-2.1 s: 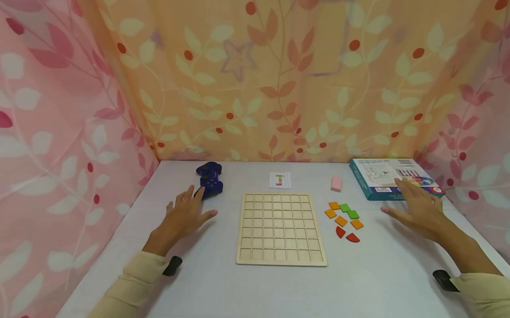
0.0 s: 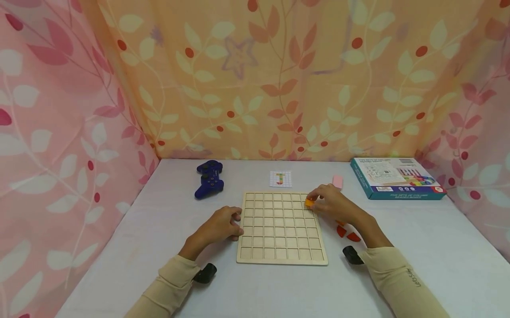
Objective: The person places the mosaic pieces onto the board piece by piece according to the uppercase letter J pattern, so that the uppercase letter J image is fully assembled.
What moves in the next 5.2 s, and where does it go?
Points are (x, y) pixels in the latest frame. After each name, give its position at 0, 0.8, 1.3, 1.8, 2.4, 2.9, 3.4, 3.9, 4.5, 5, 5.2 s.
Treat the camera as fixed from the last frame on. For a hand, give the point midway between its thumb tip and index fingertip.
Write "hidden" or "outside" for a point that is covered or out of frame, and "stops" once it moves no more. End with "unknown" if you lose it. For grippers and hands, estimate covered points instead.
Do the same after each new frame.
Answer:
orange square tile: (309, 204) (274, 205) (268, 204) stops
orange square tile: (332, 212) (332, 212) (332, 212) (332, 212) (332, 212) (332, 212) (333, 213) (327, 212) (303, 205) (291, 204) (288, 203)
right hand: (309, 204) (272, 207) (266, 206) (269, 205) (305, 207) (326, 215) (332, 215) (326, 213) (301, 206) (290, 204) (288, 204)

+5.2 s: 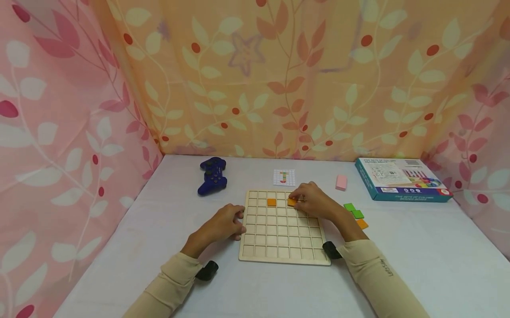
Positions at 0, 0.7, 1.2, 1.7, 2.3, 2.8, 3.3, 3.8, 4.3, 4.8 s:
green square tile: (349, 207) (349, 207) (349, 207) (349, 207) (352, 205) (352, 207) (341, 207) (316, 202) (296, 200) (284, 202)
right hand: (291, 203) (292, 204) (315, 205) (338, 209) (347, 209) (350, 210) (340, 209) (315, 204) (295, 202) (282, 203)

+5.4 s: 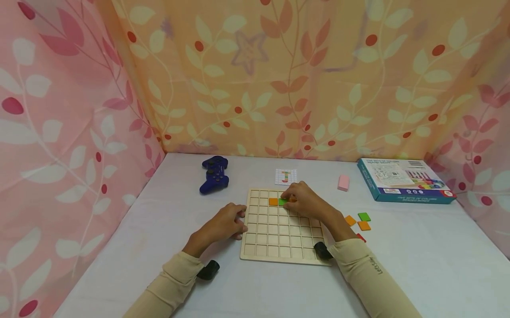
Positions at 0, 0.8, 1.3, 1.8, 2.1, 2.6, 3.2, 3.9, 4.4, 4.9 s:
orange square tile: (350, 220) (350, 220) (350, 220) (350, 220) (351, 219) (344, 217) (316, 209) (292, 209) (285, 210) (284, 210)
right hand: (282, 204) (307, 209) (334, 216) (347, 222) (349, 224) (342, 220) (316, 211) (291, 210) (284, 213) (283, 213)

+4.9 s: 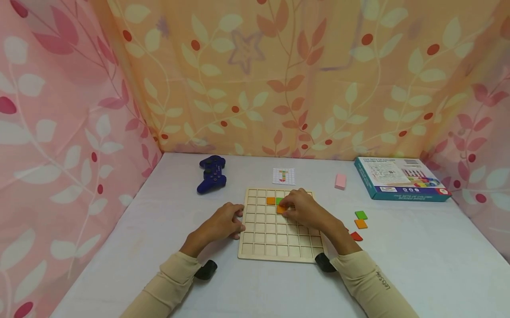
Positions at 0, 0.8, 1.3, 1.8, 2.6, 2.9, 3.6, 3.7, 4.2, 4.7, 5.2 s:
green square tile: (361, 215) (361, 215) (361, 215) (361, 215) (361, 215) (360, 214) (336, 208) (332, 207) (308, 208) (289, 214) (281, 218)
right hand: (280, 213) (295, 206) (327, 204) (351, 210) (361, 216) (360, 215) (335, 211) (331, 211) (307, 211) (288, 216) (282, 219)

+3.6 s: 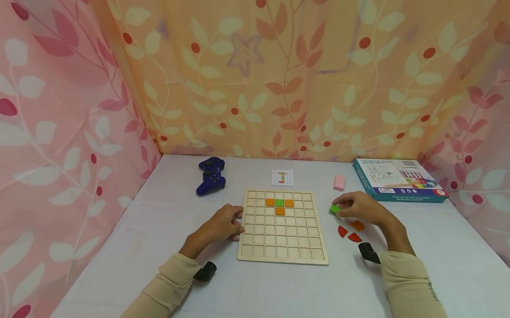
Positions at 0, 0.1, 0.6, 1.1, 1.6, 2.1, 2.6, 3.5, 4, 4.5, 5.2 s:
green square tile: (335, 209) (331, 208) (307, 209) (288, 215) (281, 219) stops
orange square tile: (358, 226) (358, 226) (358, 226) (358, 226) (358, 226) (358, 226) (358, 226) (358, 226) (358, 226) (360, 226) (346, 223)
right hand: (334, 212) (330, 212) (307, 212) (288, 217) (281, 220) (280, 220) (288, 215) (338, 219) (352, 226) (359, 229) (345, 227)

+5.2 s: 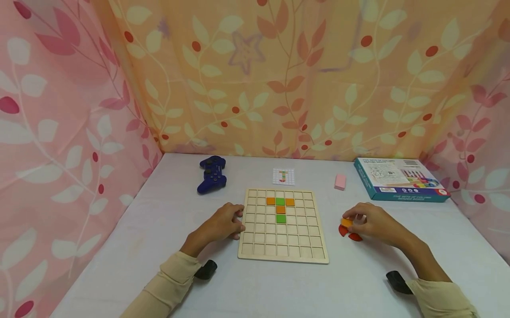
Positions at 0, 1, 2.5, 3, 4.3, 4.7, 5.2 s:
orange square tile: (347, 223) (293, 224) (281, 228) stops
red quarter-circle tile: (355, 237) hidden hidden hidden (354, 234) (341, 231) (308, 233)
right hand: (345, 226) (291, 227) (303, 225) (335, 229) (349, 239) (335, 236) (304, 237)

